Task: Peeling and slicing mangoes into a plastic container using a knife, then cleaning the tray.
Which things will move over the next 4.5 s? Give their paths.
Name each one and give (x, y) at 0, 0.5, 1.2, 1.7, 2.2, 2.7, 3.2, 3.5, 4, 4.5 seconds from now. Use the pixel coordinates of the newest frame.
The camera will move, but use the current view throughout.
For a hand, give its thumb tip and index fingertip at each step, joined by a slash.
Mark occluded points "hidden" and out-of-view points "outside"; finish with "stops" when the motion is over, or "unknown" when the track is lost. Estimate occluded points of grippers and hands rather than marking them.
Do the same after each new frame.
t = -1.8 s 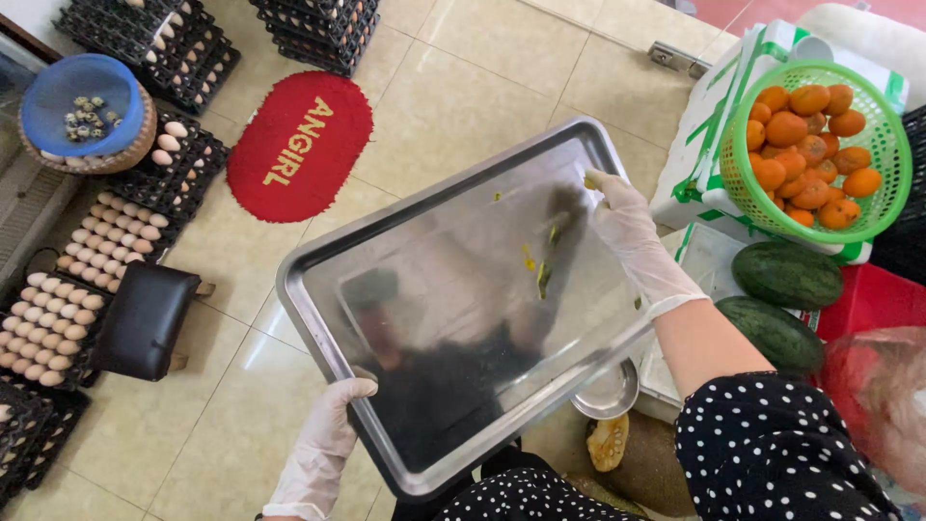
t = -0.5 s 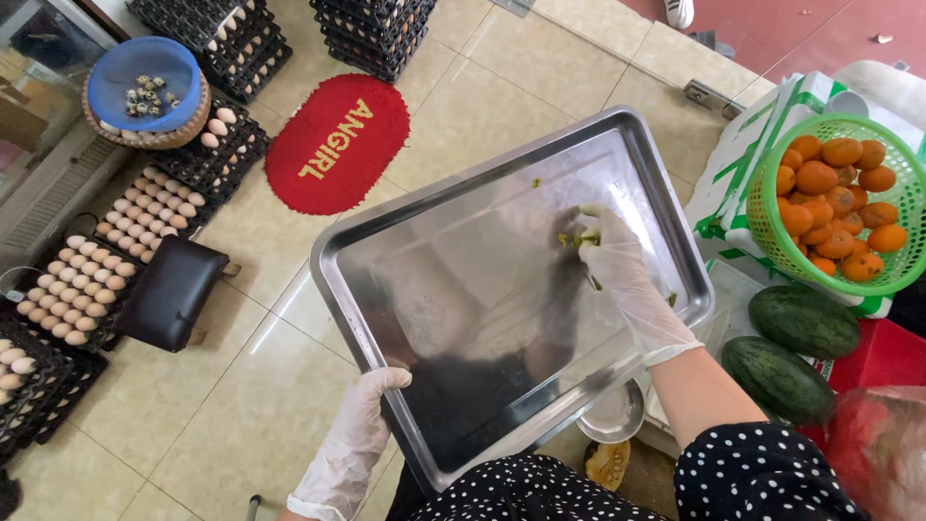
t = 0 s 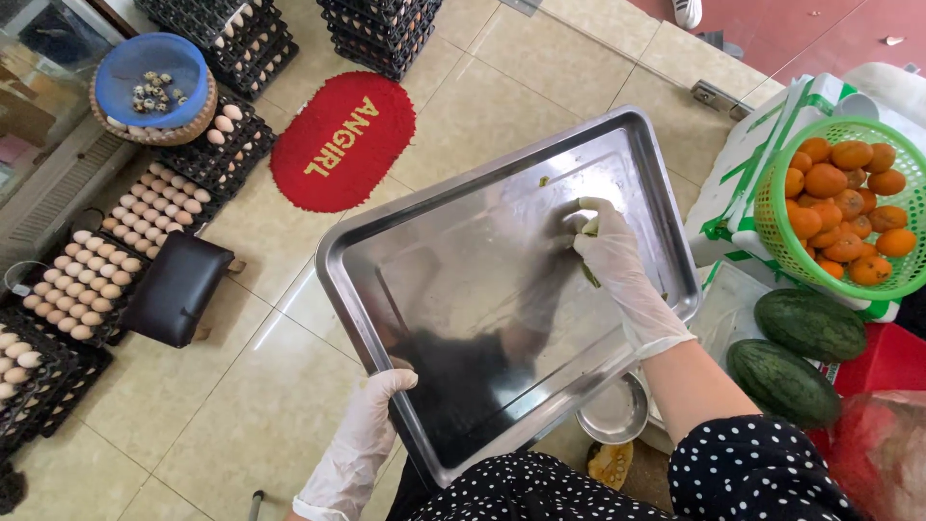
large stainless steel tray: (506, 294) (491, 291) (427, 297) (423, 300) (430, 295) (420, 293) (468, 297) (474, 296) (462, 294) (395, 292)
bunch of mango peel scraps: (589, 237) (569, 231) (615, 297) hidden hidden hidden hidden hidden hidden hidden
left hand: (411, 382)/(409, 369) (406, 386)/(400, 374) (380, 374)/(360, 369) (362, 383)/(357, 382) (349, 388)/(340, 383) (336, 387)/(334, 376) (381, 380)/(376, 368) (395, 383)/(380, 369) (383, 377)/(378, 370) (346, 374)/(322, 368)
right hand: (593, 248)/(578, 208) (570, 244)/(564, 206) (613, 284)/(608, 268) (590, 280)/(583, 268) (607, 279)/(597, 257) (617, 263)/(605, 242) (523, 184)/(523, 148) (530, 188)/(530, 148) (568, 205)/(581, 170) (631, 285)/(624, 265)

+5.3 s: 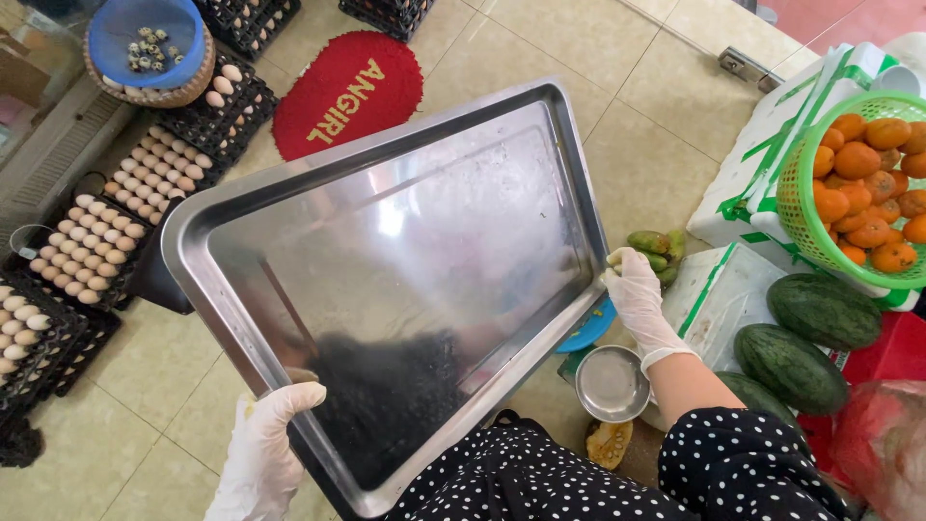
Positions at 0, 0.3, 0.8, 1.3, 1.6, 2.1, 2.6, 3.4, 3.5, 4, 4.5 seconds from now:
large stainless steel tray: (394, 287) (382, 291) (378, 278) (407, 238) (483, 211) (615, 234) (757, 418) outside outside outside outside
left hand: (314, 393)/(290, 383) (312, 399)/(293, 384) (313, 384)/(284, 373) (326, 317)/(315, 303) (378, 258)/(368, 238) (507, 231)/(494, 204) (651, 354)/(648, 309) outside outside outside outside
right hand: (608, 275)/(611, 263) (598, 268)/(612, 259) (628, 262)/(624, 263) (633, 255)/(644, 248) (670, 294)/(673, 299) (683, 399)/(653, 391) outside outside outside outside outside

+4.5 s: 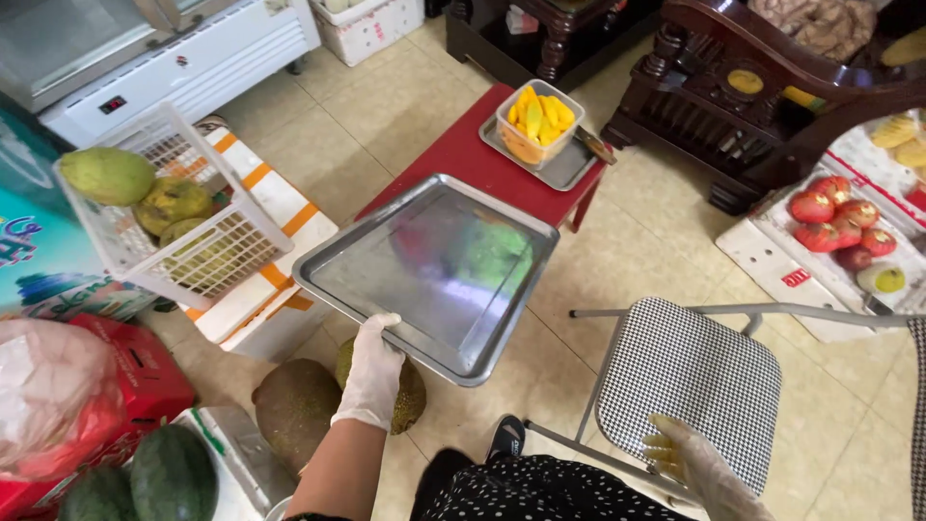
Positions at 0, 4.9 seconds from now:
large stainless steel tray: (431, 275) (467, 238)
left hand: (396, 318)/(391, 311) (353, 414)/(351, 426)
right hand: (654, 415)/(650, 424) (633, 458)/(630, 464)

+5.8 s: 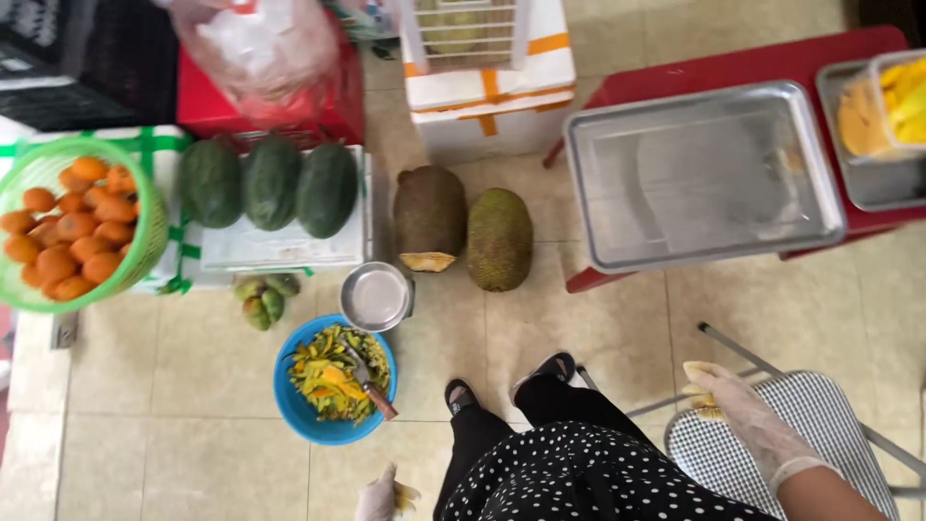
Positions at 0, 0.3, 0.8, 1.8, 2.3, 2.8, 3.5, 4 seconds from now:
left hand: (393, 461)/(414, 492) (355, 499)/(384, 517) (305, 519)/(321, 520) unknown
right hand: (690, 373)/(685, 368) (613, 381)/(611, 377) (587, 381)/(575, 392) (434, 327)/(435, 328) (414, 384)/(414, 383) (338, 455)/(344, 449) (217, 423)/(231, 416) (211, 351)/(227, 345)

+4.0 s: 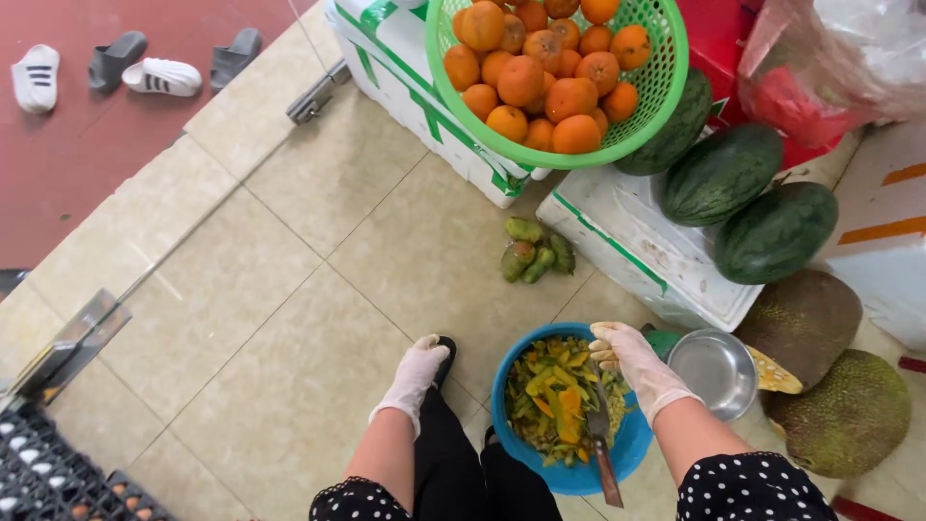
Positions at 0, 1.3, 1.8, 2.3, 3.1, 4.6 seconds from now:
yellow-green blushed mango: (517, 260) (500, 274) (562, 270) (716, 410) outside outside
green mango with stem: (538, 265) (529, 268) (611, 300) outside outside outside
left hand: (453, 351)/(440, 338) (516, 275)/(504, 266) (576, 276)/(573, 241) (751, 442)/(744, 364) outside outside
right hand: (594, 327)/(595, 326) (512, 266)/(530, 261) (601, 310)/(611, 285) outside outside outside

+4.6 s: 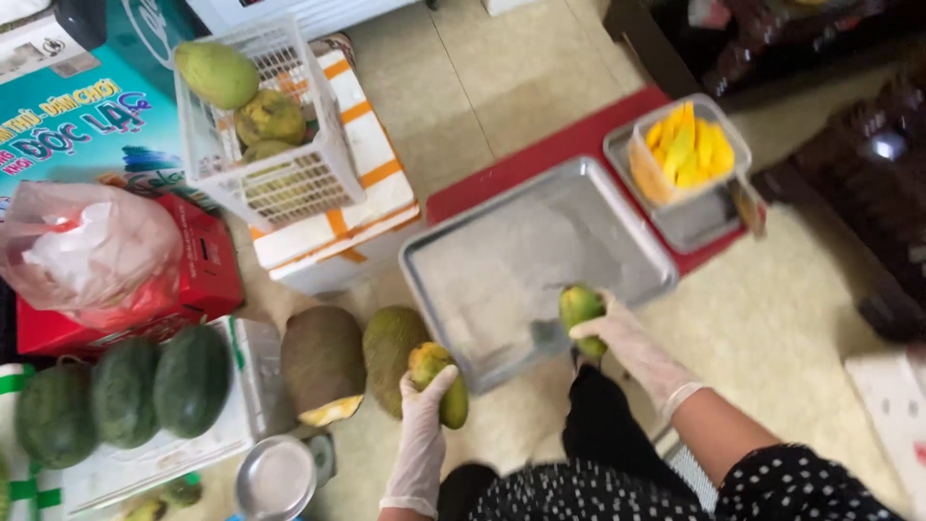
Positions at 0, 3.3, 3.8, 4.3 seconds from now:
yellow-green blushed mango: (438, 382) (554, 252) stops
green mango with stem: (583, 318) (589, 246) stops

